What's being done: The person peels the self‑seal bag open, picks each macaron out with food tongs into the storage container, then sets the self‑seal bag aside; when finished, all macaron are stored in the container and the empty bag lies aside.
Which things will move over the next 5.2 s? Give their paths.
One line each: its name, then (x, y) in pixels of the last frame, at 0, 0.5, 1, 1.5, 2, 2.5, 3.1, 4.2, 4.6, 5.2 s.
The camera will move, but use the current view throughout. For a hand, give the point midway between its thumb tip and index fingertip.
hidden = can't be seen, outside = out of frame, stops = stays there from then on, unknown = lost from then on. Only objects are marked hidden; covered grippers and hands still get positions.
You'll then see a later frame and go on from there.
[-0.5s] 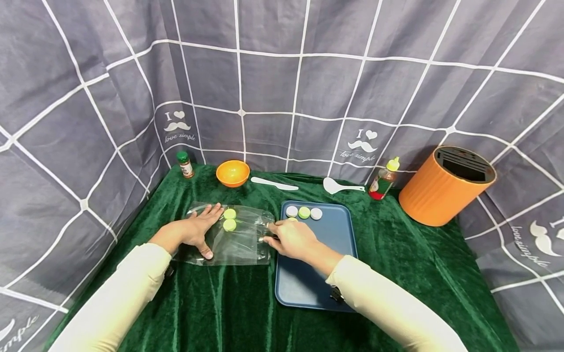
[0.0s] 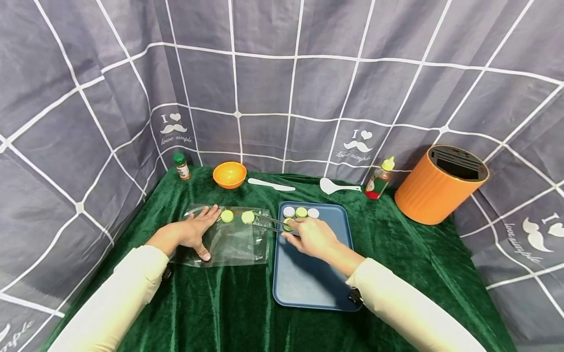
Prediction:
metal food tongs: (274, 224) (293, 225) (321, 230) (329, 234) (329, 235) (314, 231) (273, 229) (253, 221) (258, 222) (282, 222)
green macaron: (248, 217) (266, 217) (294, 217) (302, 223) stops
green macaron: (227, 216) (227, 216) (227, 216) (227, 216) (227, 216) (227, 216) (227, 216) (227, 216) (233, 217) (257, 216)
right hand: (287, 230) (306, 232) (334, 235) (341, 242) (342, 242) (323, 238) (282, 235) (262, 227) (270, 227) (295, 231)

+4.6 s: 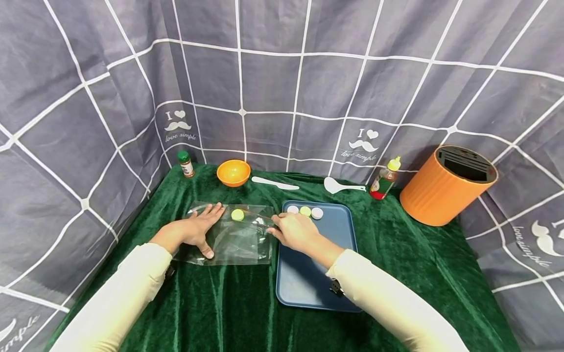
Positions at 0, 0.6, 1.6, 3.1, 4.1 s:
metal food tongs: (262, 221) (286, 222) (344, 230) (346, 235) (389, 236)
green macaron: (237, 215) (260, 215) (317, 218) (318, 224) (318, 224)
right hand: (274, 226) (299, 230) (354, 238) (358, 244) (392, 245)

